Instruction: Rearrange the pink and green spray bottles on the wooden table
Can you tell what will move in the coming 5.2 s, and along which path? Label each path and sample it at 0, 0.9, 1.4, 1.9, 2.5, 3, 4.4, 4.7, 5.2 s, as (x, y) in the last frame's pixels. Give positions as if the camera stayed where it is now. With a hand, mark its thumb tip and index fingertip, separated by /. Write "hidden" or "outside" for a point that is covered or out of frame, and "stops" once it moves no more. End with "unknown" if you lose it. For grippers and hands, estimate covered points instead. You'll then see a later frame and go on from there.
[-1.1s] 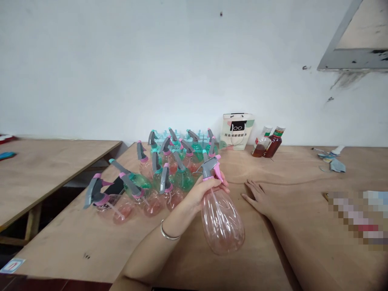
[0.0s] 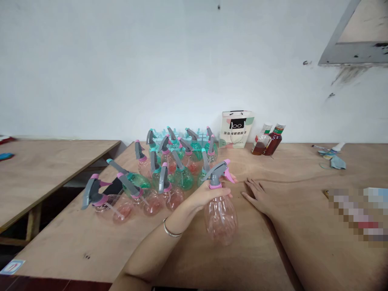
green spray bottle with teal trigger: (206, 172) (206, 172) (206, 172) (206, 172) (206, 172) (208, 176) (212, 183) stops
pink spray bottle: (219, 209) (228, 209) (236, 200) (240, 192) (242, 186) (244, 189) (248, 199) (260, 173) (280, 165)
left hand: (232, 190)/(233, 183) (240, 197)/(239, 181) (241, 202)/(232, 177) (236, 230)/(229, 199) (207, 191)/(195, 182) (214, 186)/(199, 172) (218, 196)/(206, 179) stops
right hand: (243, 193)/(243, 182) (244, 191)/(249, 176) (232, 220)/(235, 181) (234, 176)/(227, 169) (244, 158)/(239, 162) (241, 162)/(242, 169) (237, 167)/(239, 180) (258, 153)/(258, 150) (272, 159)/(287, 156)

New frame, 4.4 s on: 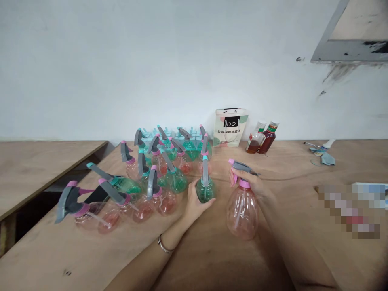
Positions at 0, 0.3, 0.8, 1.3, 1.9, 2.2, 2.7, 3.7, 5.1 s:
green spray bottle with teal trigger: (206, 186) (207, 186) (207, 186) (209, 189) (213, 192) (216, 196) (243, 211) (256, 216) (248, 210)
pink spray bottle: (242, 206) (254, 173) (274, 164) (274, 159) (275, 152) stops
pink spray bottle: (204, 158) (204, 158) (204, 158) (204, 158) (204, 158) (204, 158) (203, 159) (209, 186) (209, 186)
left hand: (212, 198)/(200, 180) (212, 199)/(200, 180) (213, 199)/(201, 181) (216, 203)/(204, 181) (222, 208)/(207, 184) (226, 214)/(211, 189) (213, 155)/(198, 144) (216, 191)/(209, 179) (216, 191)/(208, 179)
right hand: (231, 168)/(233, 182) (252, 153)/(252, 149) (266, 158)/(281, 154) unknown

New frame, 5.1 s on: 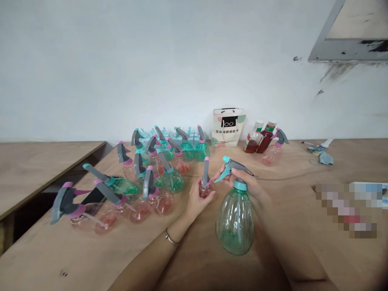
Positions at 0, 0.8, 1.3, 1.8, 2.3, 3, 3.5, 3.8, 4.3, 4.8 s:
green spray bottle with teal trigger: (236, 212) (269, 170) (284, 169) (288, 166) stops
pink spray bottle: (205, 187) (206, 186) (206, 187) (205, 187) (211, 185) (229, 196) (238, 210) (243, 216) (244, 215) (233, 205)
green spray bottle with pink trigger: (202, 147) (202, 147) (202, 147) (202, 147) (202, 147) (202, 147) (204, 147) (209, 168) (208, 188) (207, 189)
left hand: (213, 191)/(205, 179) (213, 192)/(205, 179) (213, 193)/(205, 180) (214, 193)/(205, 179) (220, 196)/(208, 178) (202, 174)/(202, 164) (209, 144)/(203, 140) (213, 163)/(208, 162) (213, 184)/(207, 185) (212, 185)/(206, 186)
right hand: (231, 169)/(224, 176) (269, 149)/(271, 148) (287, 154)/(295, 155) (286, 159)/(312, 160) (207, 195)/(216, 159) (233, 164)/(230, 159) (237, 171)/(230, 171) (237, 173)/(231, 172) (240, 168)/(233, 171) (234, 162)/(233, 168)

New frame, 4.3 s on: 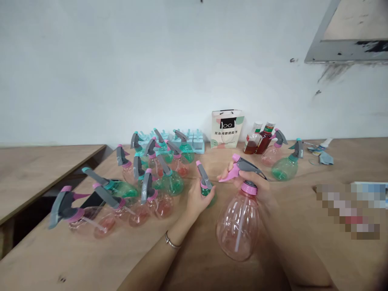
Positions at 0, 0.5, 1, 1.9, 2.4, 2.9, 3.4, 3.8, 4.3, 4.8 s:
pink spray bottle: (240, 218) (232, 208) (229, 203) (282, 178) (306, 185) (303, 186) stops
green spray bottle with pink trigger: (207, 191) (207, 191) (206, 191) (206, 192) (207, 193) (206, 192) (206, 192) (208, 196) (219, 201) (226, 204)
pink spray bottle: (159, 202) (159, 202) (159, 202) (159, 202) (159, 202) (159, 202) (159, 202) (159, 202) (159, 202) (180, 216)
left hand: (212, 187)/(206, 188) (212, 187)/(206, 188) (211, 188)/(206, 189) (211, 187)/(207, 188) (211, 187)/(206, 188) (211, 187)/(206, 187) (210, 190)/(205, 183) (216, 200)/(208, 184) (162, 191)/(131, 184) (183, 203)/(183, 197)
right hand: (238, 170)/(231, 173) (233, 165)/(232, 170) (234, 161)/(233, 167) (284, 152)/(285, 152) (308, 161)/(310, 162) (308, 165)/(329, 160) (276, 169)/(285, 148) (196, 189)/(193, 166) (217, 167)/(210, 166) (225, 165)/(217, 167)

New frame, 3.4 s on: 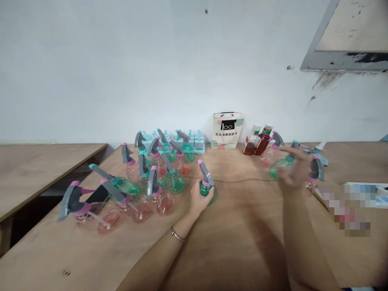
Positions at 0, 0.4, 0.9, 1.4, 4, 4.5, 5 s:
green spray bottle with pink trigger: (207, 189) (209, 192) (221, 195) (228, 194) (243, 167) (252, 158) (250, 156)
pink spray bottle: (162, 199) (162, 199) (162, 199) (182, 212) hidden (189, 193) (194, 192)
left hand: (211, 187)/(206, 180) (217, 196)/(209, 181) (166, 186)/(137, 179) (186, 198)/(186, 193) unknown
right hand: (273, 166)/(282, 148) (199, 185)/(196, 164) (219, 164)/(212, 164) (227, 162)/(220, 164) (242, 151)/(247, 147) (242, 160)/(260, 159) unknown

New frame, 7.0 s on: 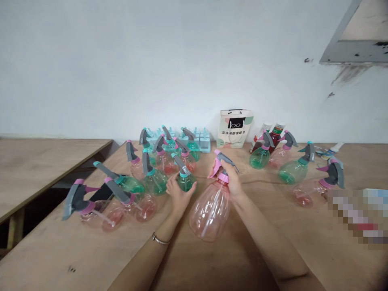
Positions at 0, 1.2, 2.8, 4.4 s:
pink spray bottle: (212, 205) (220, 209) (276, 169) (276, 169)
green spray bottle with teal trigger: (185, 179) (186, 179) (193, 181) hidden
left hand: (194, 182)/(179, 173) (195, 182)/(180, 171) (202, 187)/(186, 173) (185, 171)/(176, 165)
right hand: (218, 159)/(212, 169) (220, 163)/(219, 174) unknown

